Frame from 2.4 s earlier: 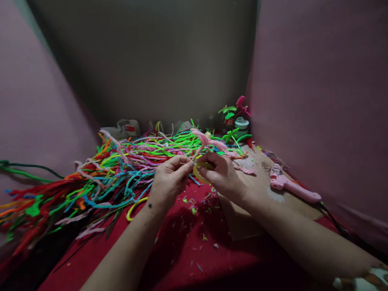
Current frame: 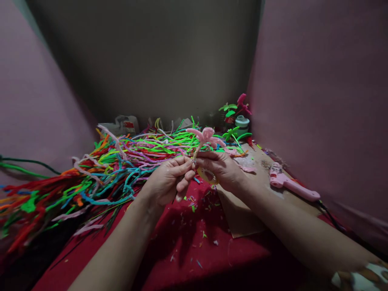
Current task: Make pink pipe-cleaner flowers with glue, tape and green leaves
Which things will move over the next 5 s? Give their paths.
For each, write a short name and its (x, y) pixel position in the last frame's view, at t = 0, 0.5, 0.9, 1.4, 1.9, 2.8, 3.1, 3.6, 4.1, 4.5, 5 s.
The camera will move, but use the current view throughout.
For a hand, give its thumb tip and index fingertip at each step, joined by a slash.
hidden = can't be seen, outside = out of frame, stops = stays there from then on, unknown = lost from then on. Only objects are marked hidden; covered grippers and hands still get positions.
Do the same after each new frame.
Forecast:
pink pipe-cleaner flower on a stem: (204, 140) (211, 139) (211, 139) (210, 138) (211, 142) (210, 141) (208, 140) (197, 150) (197, 151) (197, 152) (194, 154)
yellowish roll of clear tape: (207, 173) (209, 170) (208, 171) (210, 171) (206, 171) (206, 171) (205, 172) (202, 185) (201, 189) stops
right hand: (196, 163)/(193, 157) (199, 157)/(199, 157) (199, 158)/(201, 161) (200, 161)/(199, 159) (199, 159)/(202, 165) (197, 159)/(195, 164) (198, 160)/(197, 165) (190, 173)/(201, 180) (189, 177)/(191, 178) (190, 176)/(193, 179) (186, 182)/(193, 185)

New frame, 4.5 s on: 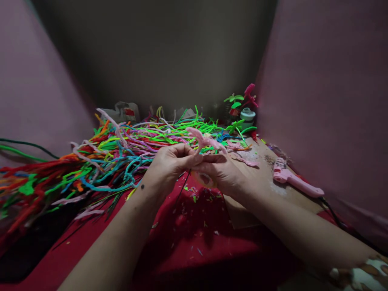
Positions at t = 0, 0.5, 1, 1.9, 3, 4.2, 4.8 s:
pink pipe-cleaner flower on a stem: (202, 141) (199, 143) (211, 131) (221, 129) (209, 133) (223, 136) (243, 135)
yellowish roll of clear tape: (205, 179) (205, 182) (213, 170) (213, 163) (217, 167) (226, 178) (236, 167)
left hand: (204, 156)/(198, 162) (204, 159)/(204, 163) (208, 164)/(199, 163) (206, 156)/(204, 166) (209, 152)/(203, 151) (225, 157)/(221, 162) (230, 163)/(223, 160)
right hand: (194, 165)/(197, 169) (191, 171)/(197, 175) (201, 151)/(206, 157) (206, 152)/(205, 151) (200, 152)/(203, 159) (215, 169)/(208, 164) (227, 151)/(229, 162)

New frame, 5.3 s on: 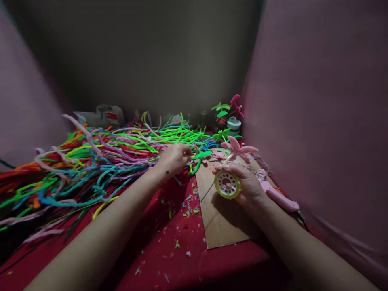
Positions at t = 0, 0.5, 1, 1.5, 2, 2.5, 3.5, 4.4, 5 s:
pink pipe-cleaner flower on a stem: (236, 150) (232, 153) (217, 162) (208, 153) (204, 154) (206, 156) (206, 158) (202, 151) (202, 155)
yellowish roll of clear tape: (227, 184) (225, 187) (215, 199) (201, 185) (200, 186) (199, 189) (199, 191) (195, 185) (194, 189)
green pipe-cleaner leaf: (201, 155) (207, 139) (187, 142) (169, 144) (184, 149) (190, 152) (192, 150) (190, 150) (193, 165)
left hand: (189, 156)/(191, 157) (199, 152)/(196, 153) (195, 159)/(181, 168) (182, 164)/(179, 171) (186, 175)/(186, 177) (192, 175)/(187, 178) (188, 179)/(191, 182) (187, 173)/(186, 177) (189, 175)/(188, 184)
right hand: (225, 168)/(221, 167) (219, 172)/(215, 174) (207, 183)/(201, 185) (191, 173)/(189, 176) (190, 173)/(189, 175) (193, 177)/(194, 183) (187, 176)/(190, 179) (188, 174)/(183, 176) (188, 174)/(183, 170)

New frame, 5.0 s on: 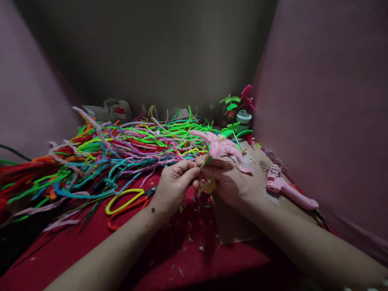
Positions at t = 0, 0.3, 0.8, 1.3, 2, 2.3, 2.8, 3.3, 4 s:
green pipe-cleaner leaf: (208, 158) (211, 156) (232, 156) (227, 155) (230, 155) (217, 147) (208, 144) (201, 137) (205, 144)
left hand: (201, 170)/(201, 179) (203, 168)/(201, 176) (204, 177)/(198, 186) (203, 173)/(204, 169) (201, 172)/(197, 183) (202, 174)/(198, 187) (204, 175)/(198, 172) (198, 169)/(196, 175) (199, 176)/(200, 176)
right hand: (201, 168)/(196, 164) (201, 168)/(198, 164) (203, 178)/(201, 167) (202, 169)/(201, 164) (203, 171)/(200, 163) (201, 172)/(202, 165) (201, 168)/(199, 164) stops

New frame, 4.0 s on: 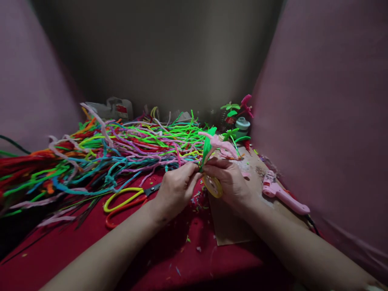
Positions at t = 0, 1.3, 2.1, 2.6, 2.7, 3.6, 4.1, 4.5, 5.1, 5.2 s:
pink pipe-cleaner flower on a stem: (218, 146) (216, 141) (208, 145) (211, 145) (212, 146) (217, 147) (212, 151) (215, 152) (222, 150) (222, 148)
green pipe-cleaner leaf: (207, 146) (216, 152) (218, 154) (222, 155) (224, 157) (213, 144) (201, 150) (202, 146) (208, 148) (210, 151)
right hand: (204, 169)/(203, 166) (203, 168)/(200, 168) (204, 170)/(202, 170) (202, 172)/(198, 164) (201, 173)/(195, 165) (203, 176)/(200, 169) (202, 171)/(202, 176) (203, 171)/(205, 172) (202, 172)/(203, 171) (203, 173)/(201, 169)

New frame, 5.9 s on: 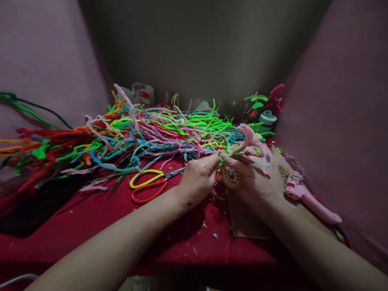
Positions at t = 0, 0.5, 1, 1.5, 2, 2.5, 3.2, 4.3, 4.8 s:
pink pipe-cleaner flower on a stem: (250, 139) (252, 135) (248, 131) (239, 137) (243, 133) (248, 137) (252, 137) (245, 134) (246, 134)
green pipe-cleaner leaf: (238, 150) (247, 147) (260, 144) (254, 146) (259, 141) (243, 135) (236, 135) (248, 148) (266, 144)
left hand: (220, 167)/(223, 174) (227, 164)/(227, 174) (233, 167)/(233, 175) (218, 172)/(219, 173) (227, 163)/(224, 172) (230, 169)/(229, 174) (226, 161)/(225, 170) (224, 165)/(223, 173) (229, 169)/(229, 177)
right hand: (228, 160)/(227, 156) (229, 159)/(228, 156) (234, 161)/(229, 156) (226, 163)/(224, 151) (228, 161)/(225, 159) (231, 163)/(232, 164) (227, 161)/(221, 161) (228, 163)/(223, 157) (227, 164)/(225, 156)

